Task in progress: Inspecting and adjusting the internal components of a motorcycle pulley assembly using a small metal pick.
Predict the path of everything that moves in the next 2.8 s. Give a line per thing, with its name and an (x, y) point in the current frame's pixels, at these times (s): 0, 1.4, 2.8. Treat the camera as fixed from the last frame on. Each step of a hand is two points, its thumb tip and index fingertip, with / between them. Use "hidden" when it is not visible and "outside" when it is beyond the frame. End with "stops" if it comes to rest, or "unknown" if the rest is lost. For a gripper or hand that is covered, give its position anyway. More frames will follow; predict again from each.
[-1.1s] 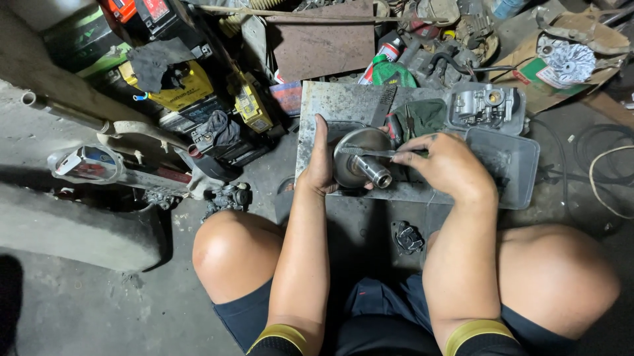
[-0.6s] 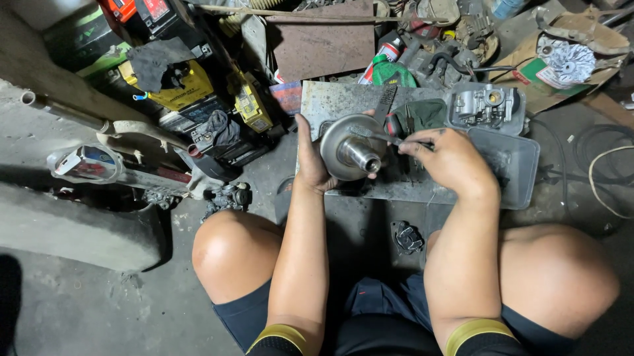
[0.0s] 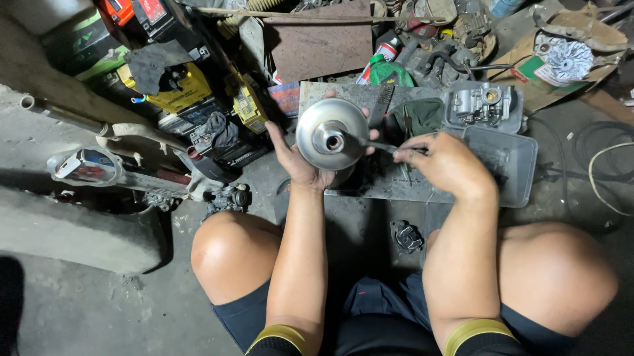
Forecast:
round metal pulley sheave with hollow shaft: (332, 134) (312, 124) (309, 127)
thin gray brush-like pick tool: (386, 147) (354, 154) (346, 151)
left hand: (268, 123)/(335, 90) (258, 137)/(288, 95) (260, 138)/(285, 101)
right hand: (399, 153)/(397, 153) (367, 158)/(365, 159) (363, 160)/(362, 173)

